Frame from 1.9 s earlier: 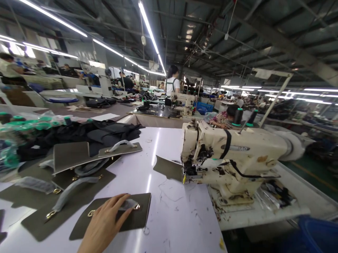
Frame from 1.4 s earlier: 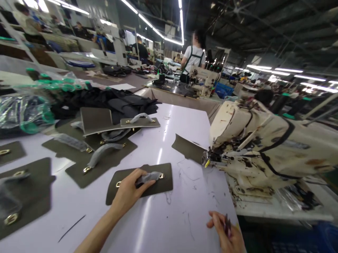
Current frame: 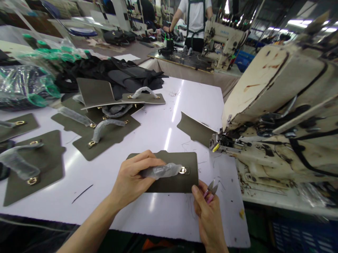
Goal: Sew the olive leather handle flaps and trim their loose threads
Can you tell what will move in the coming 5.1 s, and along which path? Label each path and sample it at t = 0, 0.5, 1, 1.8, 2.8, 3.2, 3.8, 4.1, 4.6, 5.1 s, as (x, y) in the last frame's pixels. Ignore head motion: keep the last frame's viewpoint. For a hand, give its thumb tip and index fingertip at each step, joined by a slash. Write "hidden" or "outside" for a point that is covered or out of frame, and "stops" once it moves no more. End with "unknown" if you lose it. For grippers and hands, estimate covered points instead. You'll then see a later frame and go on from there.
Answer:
olive leather handle flap: (163, 172) (156, 172) (162, 173) (178, 158) (169, 156) (154, 152) (152, 156) (152, 156) (156, 157) (152, 155)
pink thread snips: (211, 192) (213, 191) (215, 194) (217, 184) (206, 162) (213, 168) (211, 164) (210, 165) (210, 169) (203, 167)
left hand: (160, 168)/(166, 166) (162, 182)/(175, 182) (162, 178)/(172, 177) (162, 163)/(158, 138) (186, 167)/(182, 164) (184, 162)/(179, 157) (184, 161)/(178, 156) (181, 160)/(174, 152) stops
right hand: (193, 187)/(191, 180) (197, 185)/(195, 179) (198, 186)/(195, 179) (201, 175)/(198, 170) (191, 160)/(190, 152) (194, 165)/(195, 158) (192, 162)/(193, 157) (191, 163)/(192, 156) (189, 169)/(192, 157) (198, 169)/(201, 154)

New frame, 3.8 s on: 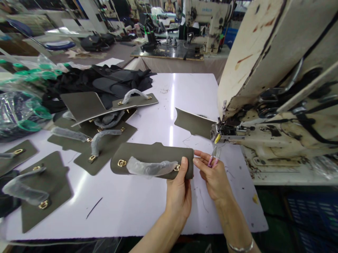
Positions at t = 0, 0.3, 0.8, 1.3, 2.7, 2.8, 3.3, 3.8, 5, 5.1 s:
olive leather handle flap: (152, 160) (152, 160) (156, 160) (151, 159) (154, 157) (154, 157) (155, 158) (156, 157) (157, 155) (154, 154)
pink thread snips: (214, 157) (214, 158) (214, 163) (206, 162) (205, 160) (205, 160) (204, 160) (205, 160) (203, 160) (202, 159)
left hand: (185, 159)/(179, 154) (182, 158)/(174, 152) (181, 160)/(173, 151) (182, 161)/(172, 152) (183, 163)/(174, 153) (183, 162)/(173, 153) (182, 164)/(172, 154) (183, 163)/(174, 153) stops
right hand: (194, 159)/(195, 153) (193, 160)/(193, 152) (192, 167)/(194, 153) (202, 165)/(202, 148) (203, 162)/(202, 149) (204, 163)/(203, 150) (204, 163)/(202, 151) stops

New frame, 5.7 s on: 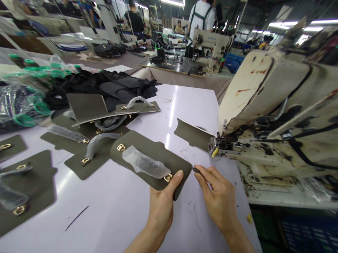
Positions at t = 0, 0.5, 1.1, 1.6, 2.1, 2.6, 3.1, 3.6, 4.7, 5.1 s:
olive leather handle flap: (151, 161) (160, 165) (157, 162) (156, 162) (164, 164) (163, 164) (161, 164) (158, 163) (164, 166) (163, 165)
pink thread snips: (200, 173) (207, 177) (206, 177) (205, 176) (206, 179) (204, 178) (208, 181) (206, 182) (207, 183) (205, 180)
left hand: (181, 171)/(170, 158) (183, 171)/(176, 161) (183, 172)/(171, 159) (183, 173)/(170, 159) (182, 173)/(175, 163) (184, 175)/(176, 164) (184, 173)/(173, 160) stops
right hand: (199, 177)/(195, 167) (202, 178)/(201, 167) (204, 180)/(203, 167) (203, 179)/(202, 167) (199, 178)/(196, 170) (199, 176)/(195, 167) (206, 183)/(205, 170) (206, 185)/(205, 172) (200, 183)/(198, 174) (203, 183)/(203, 171)

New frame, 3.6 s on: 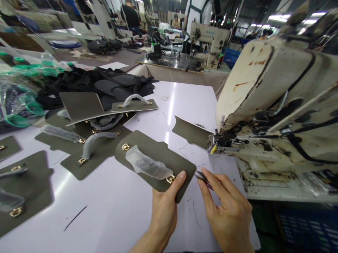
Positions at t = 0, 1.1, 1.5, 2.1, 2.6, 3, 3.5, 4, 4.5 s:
olive leather handle flap: (155, 162) (161, 165) (160, 164) (154, 164) stops
right hand: (204, 183)/(203, 170) (198, 181)/(196, 173) (201, 181)/(201, 169) (199, 181)/(195, 174) (199, 182)/(195, 176) (204, 182)/(203, 171) stops

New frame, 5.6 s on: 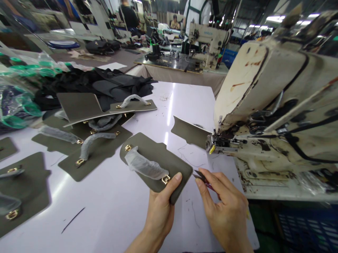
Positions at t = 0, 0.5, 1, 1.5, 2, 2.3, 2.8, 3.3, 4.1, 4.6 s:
olive leather handle flap: (156, 164) (155, 164) (154, 164) (163, 166) (152, 163) (146, 161) (147, 161) (158, 162) (151, 160) (155, 161)
pink thread snips: (204, 179) (203, 178) (200, 177) (200, 177) (204, 185) (197, 188) (193, 194) (216, 183) (209, 176) (204, 178)
left hand: (179, 174)/(167, 160) (180, 174)/(168, 159) (179, 174)/(167, 160) (180, 174)/(173, 166) (179, 174)/(167, 161) (180, 175)/(171, 170) (182, 174)/(174, 173) (178, 169)/(172, 162) (181, 173)/(168, 157) (180, 170)/(168, 156)
right hand: (202, 181)/(200, 171) (202, 181)/(200, 171) (201, 180)/(200, 170) (193, 178)/(190, 171) (197, 183)/(196, 171) (200, 180)/(192, 173) (185, 194)/(184, 194) (198, 174)/(195, 175) (199, 176)/(202, 162) (199, 182)/(201, 166)

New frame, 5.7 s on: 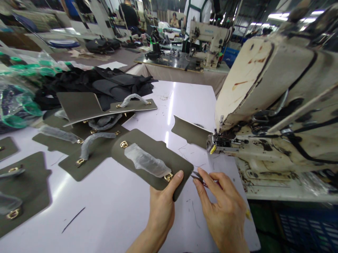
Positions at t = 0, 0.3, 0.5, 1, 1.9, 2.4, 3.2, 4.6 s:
olive leather handle flap: (152, 162) (154, 162) (157, 164) (161, 164) (157, 164) (162, 166) (156, 165) (152, 161)
left hand: (181, 171)/(168, 157) (181, 173)/(168, 158) (181, 170)/(171, 158) (183, 170)/(177, 161) (182, 171)/(171, 158) (181, 171)/(175, 164) (182, 171)/(171, 159) (179, 169)/(172, 158)

